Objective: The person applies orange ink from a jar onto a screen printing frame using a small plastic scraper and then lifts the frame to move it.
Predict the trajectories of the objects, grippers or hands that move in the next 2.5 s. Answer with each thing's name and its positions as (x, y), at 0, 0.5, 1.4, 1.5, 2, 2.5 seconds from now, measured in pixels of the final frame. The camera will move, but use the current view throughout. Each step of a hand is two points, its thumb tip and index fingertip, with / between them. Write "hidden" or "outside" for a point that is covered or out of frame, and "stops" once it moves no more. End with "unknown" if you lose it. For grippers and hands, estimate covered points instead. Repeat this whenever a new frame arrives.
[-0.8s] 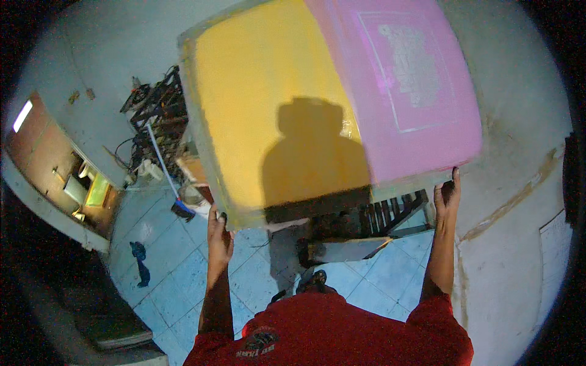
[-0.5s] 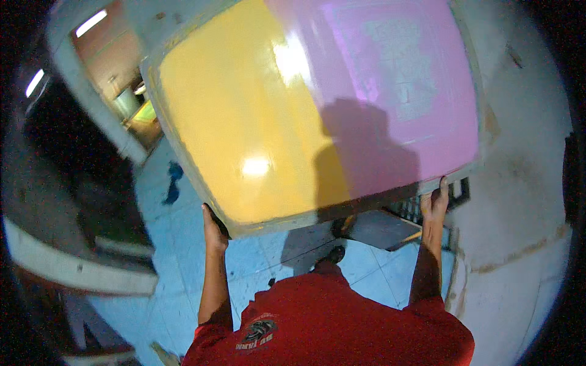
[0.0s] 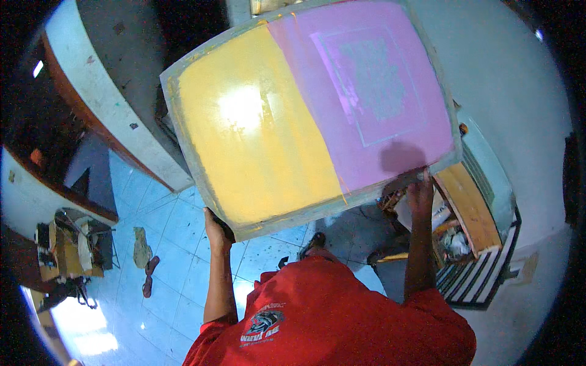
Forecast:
yellow and pink screen printing frame: (309, 108) (282, 78) (271, 62) (264, 61) (231, 47) (251, 59)
left hand: (205, 207)/(218, 197) (198, 193)/(210, 182) (210, 127)/(217, 125) (203, 121)/(211, 121) (165, 84)/(169, 92) (218, 54)/(211, 57)
right hand: (416, 180)/(417, 168) (387, 101)/(386, 96) (360, 78)/(353, 78) (342, 78)/(341, 78) (294, 36)/(305, 26) (296, 60)/(295, 53)

